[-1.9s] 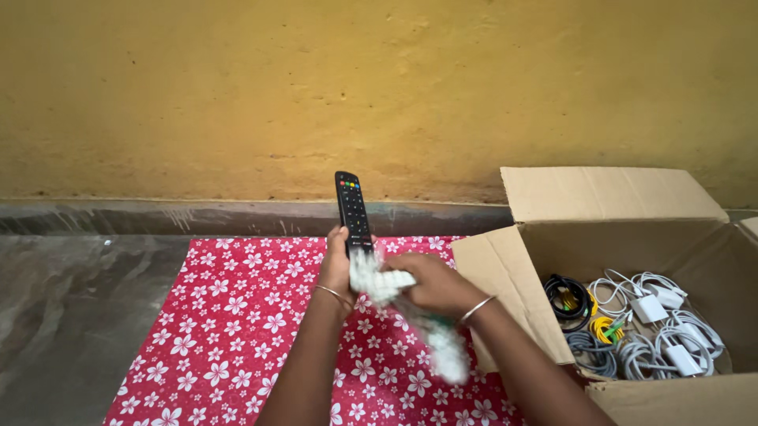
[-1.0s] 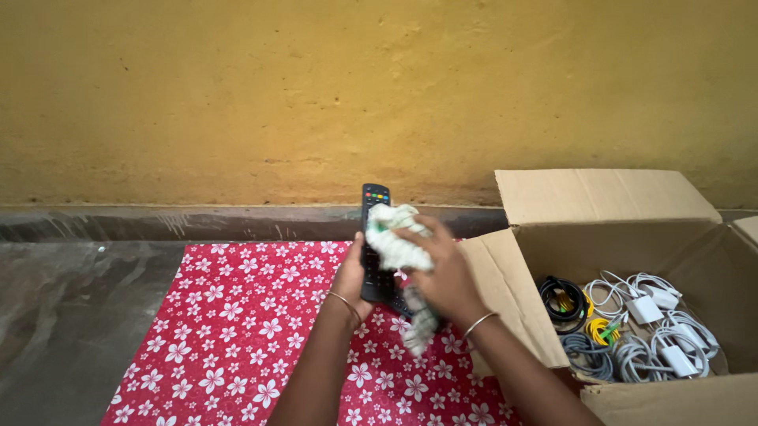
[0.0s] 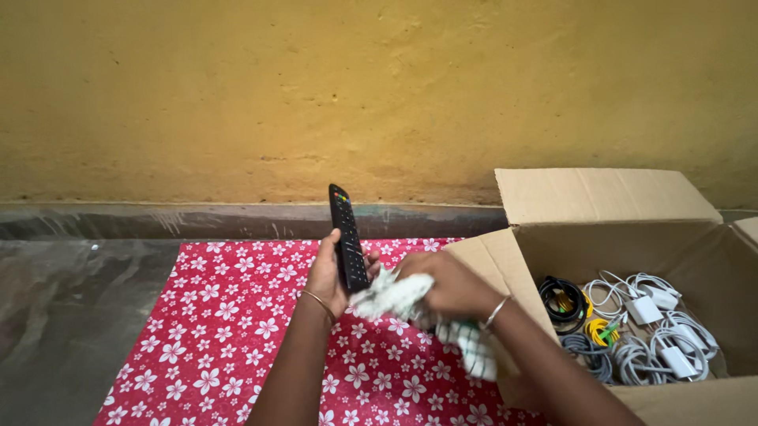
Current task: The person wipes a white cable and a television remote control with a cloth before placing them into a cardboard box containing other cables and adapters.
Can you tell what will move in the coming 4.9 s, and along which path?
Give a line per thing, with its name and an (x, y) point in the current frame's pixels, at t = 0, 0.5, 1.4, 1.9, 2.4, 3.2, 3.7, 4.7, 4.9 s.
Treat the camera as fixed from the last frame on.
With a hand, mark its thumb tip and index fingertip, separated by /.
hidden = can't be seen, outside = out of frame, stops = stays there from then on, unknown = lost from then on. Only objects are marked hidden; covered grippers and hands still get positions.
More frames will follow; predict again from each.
black TV remote control: (348, 239) (376, 267) (381, 281) (370, 253) (343, 235) (393, 266) (332, 248) (381, 263) (379, 267)
white and green checked cloth: (412, 305) (396, 215) (387, 230) (372, 234) (364, 227) (409, 201) (378, 262) (402, 219) (392, 230)
left hand: (339, 229)/(364, 242) (400, 270)/(389, 247) (399, 258)/(398, 247) (353, 230)/(382, 228) (335, 226)/(355, 224) (385, 242)/(406, 257) (310, 228)/(341, 229) (385, 277)/(371, 248) (384, 280)/(371, 248)
right hand: (414, 294)/(396, 281) (430, 248)/(388, 229) (416, 256)/(386, 228) (396, 270)/(369, 231) (400, 267)/(358, 242) (424, 238)/(409, 191) (396, 266)/(378, 242) (423, 250)/(403, 215) (425, 251)/(396, 223)

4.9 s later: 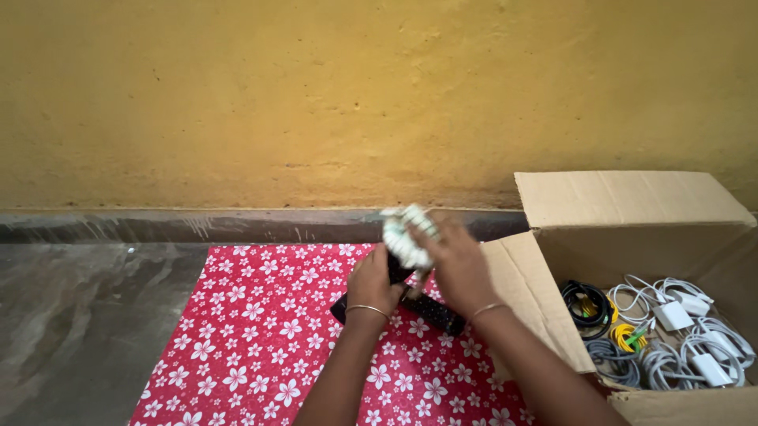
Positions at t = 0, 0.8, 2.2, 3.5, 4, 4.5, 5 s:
black TV remote control: (396, 271) (371, 257) (338, 265) (602, 298) (578, 323) (570, 327) (590, 327)
white and green checked cloth: (409, 234) (402, 241) (440, 372) (430, 352) stops
left hand: (401, 284)/(388, 252) (376, 244)/(370, 241) (318, 242)/(310, 255) (580, 276)/(563, 278) (569, 301)/(548, 300) (558, 318)/(550, 312) (590, 242)/(581, 234)
right hand: (442, 256)/(413, 227) (425, 270)/(403, 236) (435, 372)/(415, 353) (586, 267)/(583, 279) (574, 303)/(570, 307) (566, 310)/(560, 305) (580, 235)/(578, 238)

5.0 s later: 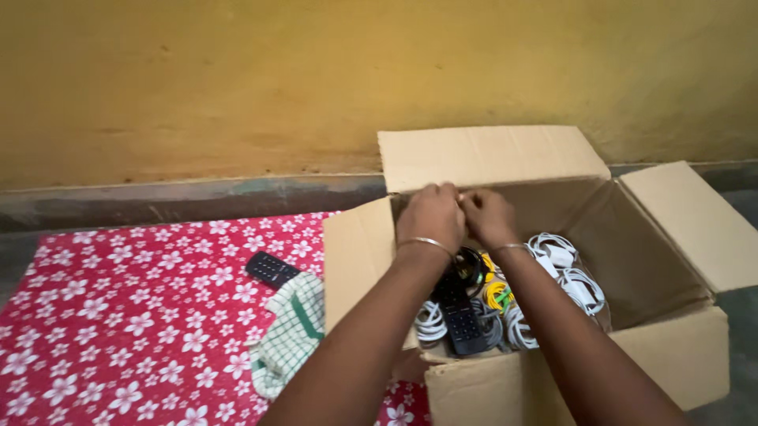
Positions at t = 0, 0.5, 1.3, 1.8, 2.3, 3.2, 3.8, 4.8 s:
black TV remote control: (288, 278) (288, 278) (268, 268) (203, 275) (217, 291) (242, 297) (240, 277) (196, 229)
white and green checked cloth: (290, 334) (290, 334) (290, 334) (285, 366) (271, 362) (214, 249) (286, 186) (254, 197)
left hand: (455, 207)/(448, 199) (268, 207)/(268, 215) (269, 256)/(268, 270) (188, 236)/(178, 246) (200, 258)/(192, 265) (223, 240)/(258, 244) (219, 225)/(255, 244) (145, 210)/(190, 200)
right hand: (460, 199)/(462, 202) (298, 209)/(300, 201) (262, 283)/(280, 264) (249, 365)/(276, 305) (287, 392)/(264, 342) (218, 295)/(228, 231) (279, 228)/(290, 181) (269, 239)/(268, 193)

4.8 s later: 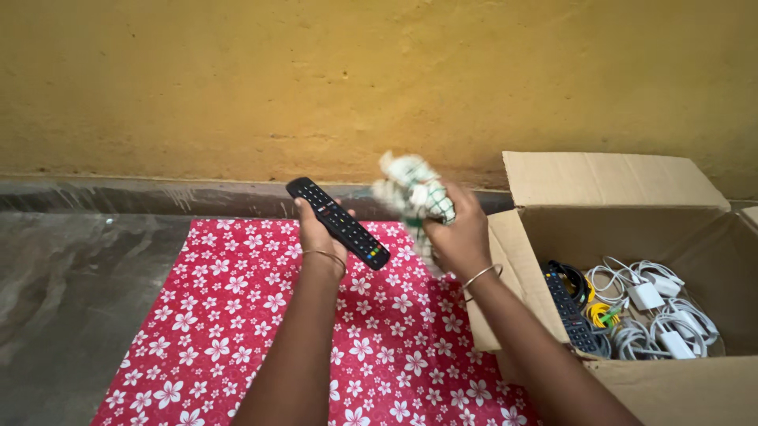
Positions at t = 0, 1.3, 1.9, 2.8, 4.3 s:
black TV remote control: (339, 222) (377, 234) (373, 248) (387, 218) (345, 231)
white and green checked cloth: (415, 198) (399, 236) (440, 196) (390, 237) (406, 236)
left hand: (298, 203)/(328, 198) (354, 194)/(384, 197) (377, 200)/(374, 213) (384, 226)/(378, 231) (308, 208)/(321, 215)
right hand: (419, 234)/(419, 195) (413, 237)/(403, 205) (438, 217)/(444, 179) (415, 255)/(394, 226) (431, 255)/(413, 232)

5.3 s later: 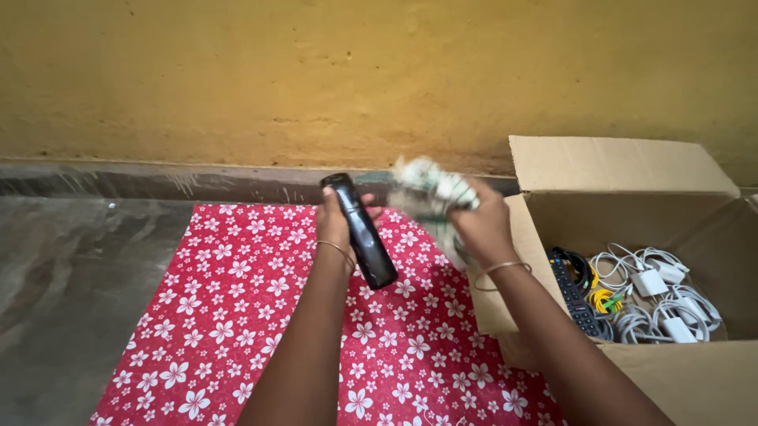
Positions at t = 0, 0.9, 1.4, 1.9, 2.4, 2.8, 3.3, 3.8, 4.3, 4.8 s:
black TV remote control: (359, 231) (388, 232) (394, 246) (391, 246) (365, 227) (396, 245) (383, 243) (349, 215) (351, 218) (345, 224)
white and green checked cloth: (432, 199) (399, 209) (399, 209) (382, 192) (408, 263) (396, 187) (400, 178) (398, 236) (397, 239) (425, 278)
left hand: (322, 190)/(348, 191) (362, 184)/(391, 185) (379, 185)/(401, 197) (377, 197)/(393, 196) (340, 188)/(365, 195) (389, 196)/(412, 202) (375, 190)/(398, 208) (312, 180)/(354, 177) (315, 187)/(347, 184) (300, 195)/(334, 197)
right hand: (439, 217)/(445, 185) (422, 244)/(406, 198) (425, 240)/(407, 204) (404, 229)/(388, 188) (420, 271)/(398, 240) (424, 228)/(402, 185) (425, 212)/(412, 172) (412, 248)/(390, 216) (421, 255)/(401, 231) (438, 272)/(416, 256)

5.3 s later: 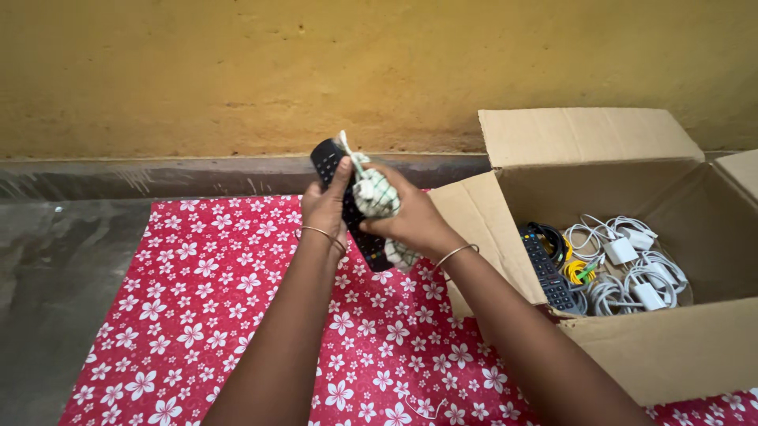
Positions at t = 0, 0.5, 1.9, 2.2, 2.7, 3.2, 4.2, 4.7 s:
black TV remote control: (353, 206) (337, 200) (378, 222) (342, 206) (307, 204) (299, 197) (356, 172) (505, 157)
white and green checked cloth: (379, 201) (409, 224) (421, 132) (351, 208) (352, 236) (388, 251) (391, 289) (391, 289)
left hand: (343, 162)/(343, 169) (342, 176)/(335, 165) (373, 194)/(388, 191) (315, 176)/(350, 176) (276, 182)/(312, 181) (262, 184)/(301, 176) (329, 140)/(345, 148) (491, 132)/(492, 146)
right hand: (367, 227)/(367, 169) (402, 221)/(391, 194) (423, 185)/(418, 136) (379, 242)/(355, 210) (376, 244)/(358, 227) (392, 251)/(377, 236) (417, 188)/(404, 191) (513, 147)/(503, 162)

